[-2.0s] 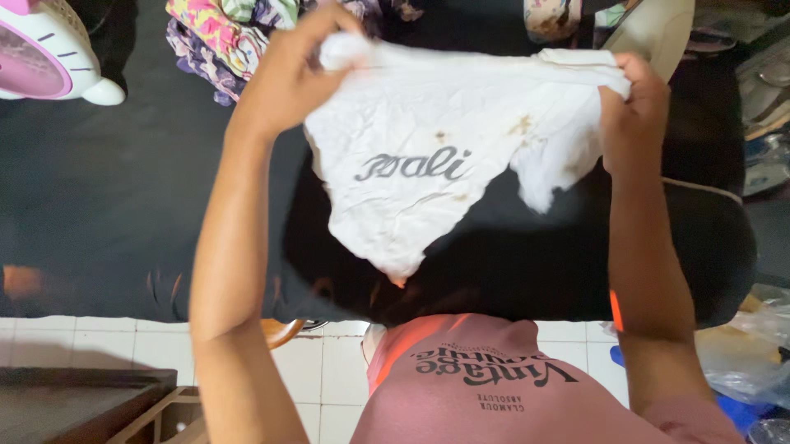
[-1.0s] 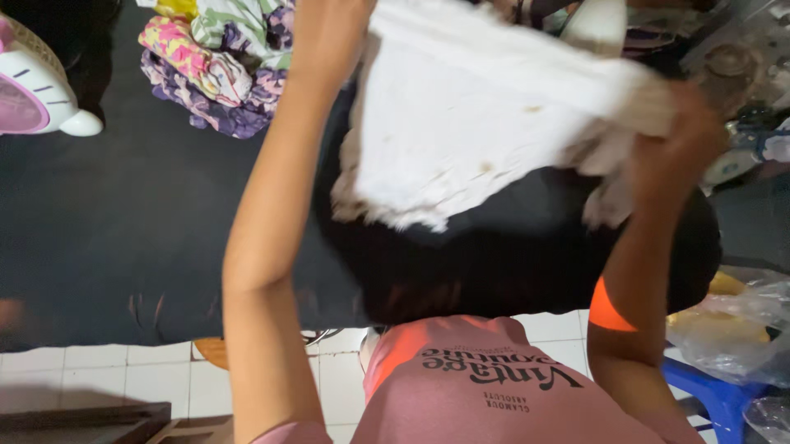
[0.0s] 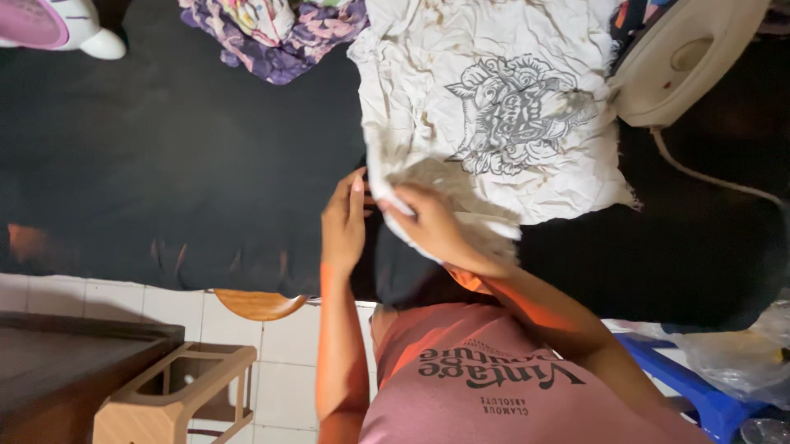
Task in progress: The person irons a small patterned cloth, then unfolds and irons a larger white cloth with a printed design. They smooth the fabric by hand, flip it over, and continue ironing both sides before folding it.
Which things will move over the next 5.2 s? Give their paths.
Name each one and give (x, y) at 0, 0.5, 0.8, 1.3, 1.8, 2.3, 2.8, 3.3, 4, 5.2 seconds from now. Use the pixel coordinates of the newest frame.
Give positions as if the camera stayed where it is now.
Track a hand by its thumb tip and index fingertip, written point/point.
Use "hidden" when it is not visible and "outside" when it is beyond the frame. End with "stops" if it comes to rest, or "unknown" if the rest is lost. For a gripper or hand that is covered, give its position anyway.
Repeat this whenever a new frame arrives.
white printed T-shirt: (488, 117) (490, 120) (493, 119) (477, 123) (467, 127) (473, 127) (465, 131) (468, 133) (463, 132) (427, 115)
left hand: (360, 184)/(363, 170) (393, 210)/(364, 180) (367, 230)/(357, 184) (318, 216)/(317, 216) (297, 206)/(289, 180) (375, 169)/(363, 157) (343, 164)/(339, 131) (345, 150)/(332, 126) (346, 152)/(346, 128) (391, 227)/(396, 205)
right hand: (387, 209)/(388, 198) (397, 66)/(377, 52) (403, 65)/(388, 53) (365, 39)/(357, 26) (370, 109)/(361, 93) (371, 132)/(369, 119) (374, 136)/(366, 128) (364, 146)/(367, 132) (362, 147)/(363, 115) (593, 188)/(601, 185)

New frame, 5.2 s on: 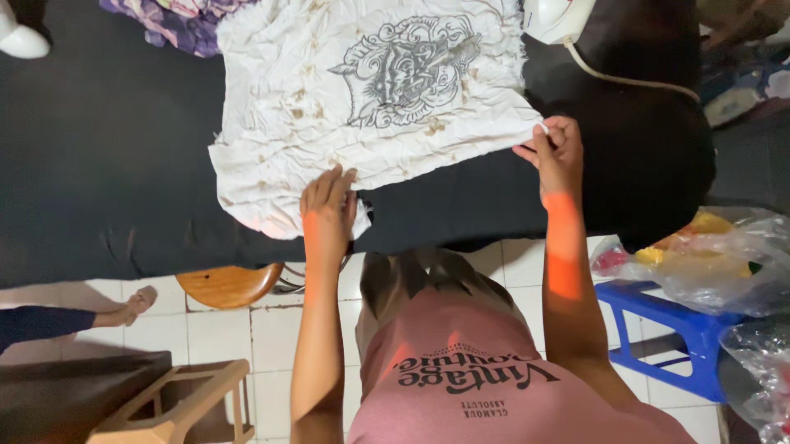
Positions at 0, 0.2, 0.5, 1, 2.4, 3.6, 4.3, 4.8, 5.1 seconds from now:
white printed T-shirt: (370, 84) (376, 89) (386, 108) (392, 115) (417, 132) (410, 132) (400, 132) (415, 140) (414, 137)
bunch of purple floral and colorful clothes: (173, 20) (173, 20) (173, 20) (173, 20) (173, 20) outside outside stops
left hand: (350, 195)/(351, 171) (344, 204)/(348, 187) (349, 233)/(348, 222) (260, 202)/(242, 189) (244, 156)/(236, 153) outside (257, 66)/(250, 55) (292, 34)/(285, 9) (285, 30)/(282, 17)
right hand: (537, 127)/(544, 123) (548, 151)/(565, 141) (553, 188)/(561, 176) (484, 182)/(493, 154) (323, 87)/(319, 71) outside outside (331, 23)/(331, 11) (326, 31)/(335, 19)

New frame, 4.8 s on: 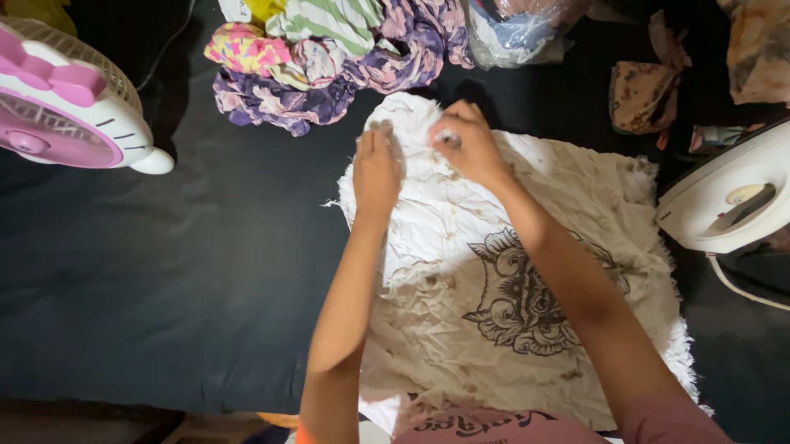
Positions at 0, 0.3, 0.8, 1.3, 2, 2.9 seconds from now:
left hand: (391, 146)/(389, 124) (387, 145)/(386, 132) (410, 159)/(415, 149) (418, 146)/(396, 142) (388, 117)/(379, 105) (398, 161)/(378, 133)
right hand: (432, 143)/(435, 133) (428, 153)/(439, 143) (447, 148)/(445, 133) (440, 150)/(441, 148) (463, 151)/(464, 134) (421, 155)/(418, 127)

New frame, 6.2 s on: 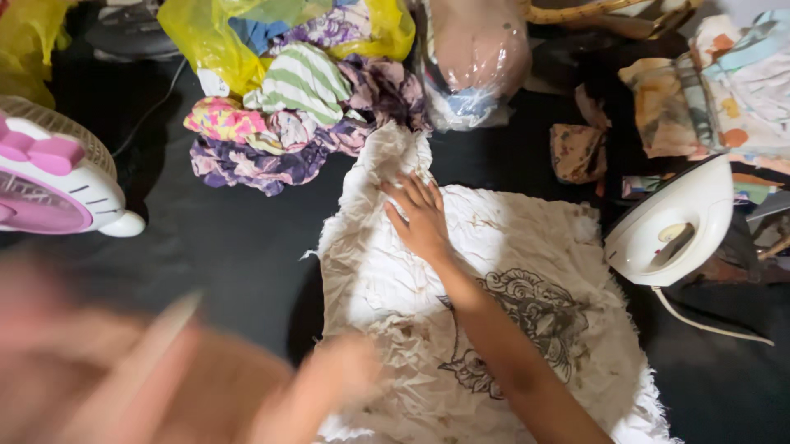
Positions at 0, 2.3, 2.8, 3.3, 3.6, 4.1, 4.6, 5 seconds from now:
white printed T-shirt: (475, 314) (460, 311) (459, 309) (462, 314) (463, 308) (456, 301) (449, 305) (434, 290)
right hand: (387, 207)/(386, 184) (347, 228)/(342, 211) (345, 228)/(340, 209) (360, 211)/(350, 190) (348, 216)/(337, 198) (333, 221)/(332, 199) (396, 253)/(392, 230) (560, 322)/(577, 298)

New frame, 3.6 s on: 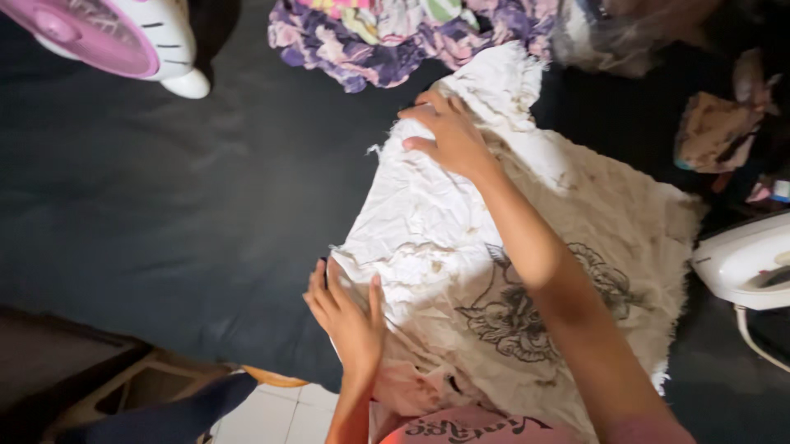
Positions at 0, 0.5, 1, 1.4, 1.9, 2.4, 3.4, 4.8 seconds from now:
white printed T-shirt: (506, 271) (500, 263) (492, 267) (479, 250) (497, 266) (493, 258) (496, 272) (493, 274)
left hand: (377, 276)/(330, 256) (349, 267)/(321, 246) (318, 251)/(298, 234) (396, 266)/(386, 233) (377, 291)/(329, 262) (293, 302)/(268, 286) (405, 227)/(401, 222) (383, 229)/(394, 201)
right hand: (411, 143)/(405, 120) (392, 144)/(397, 120) (451, 197)/(455, 171) (596, 312)/(624, 294) (523, 324)/(551, 294) (439, 329)/(446, 292) (430, 194)/(429, 187) (411, 214)/(413, 194)

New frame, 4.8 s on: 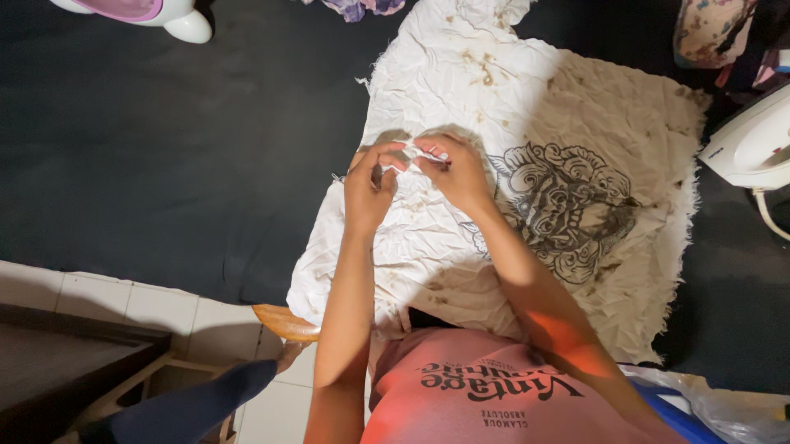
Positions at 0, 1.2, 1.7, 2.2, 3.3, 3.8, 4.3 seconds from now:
white printed T-shirt: (506, 197) (510, 188) (497, 191) (497, 191) (519, 206) (492, 192) (520, 203)
left hand: (391, 177)/(400, 145) (385, 152)/(384, 130) (464, 214)/(463, 183) (564, 345)/(567, 282) (612, 301)/(625, 280) (612, 295)/(616, 250) (622, 317)/(591, 263)
right hand: (417, 161)/(418, 141) (455, 184)/(462, 150) (525, 201)/(549, 164) (578, 247)/(604, 215) (634, 144)/(643, 125) (628, 98)/(631, 62) (616, 193)/(612, 166)

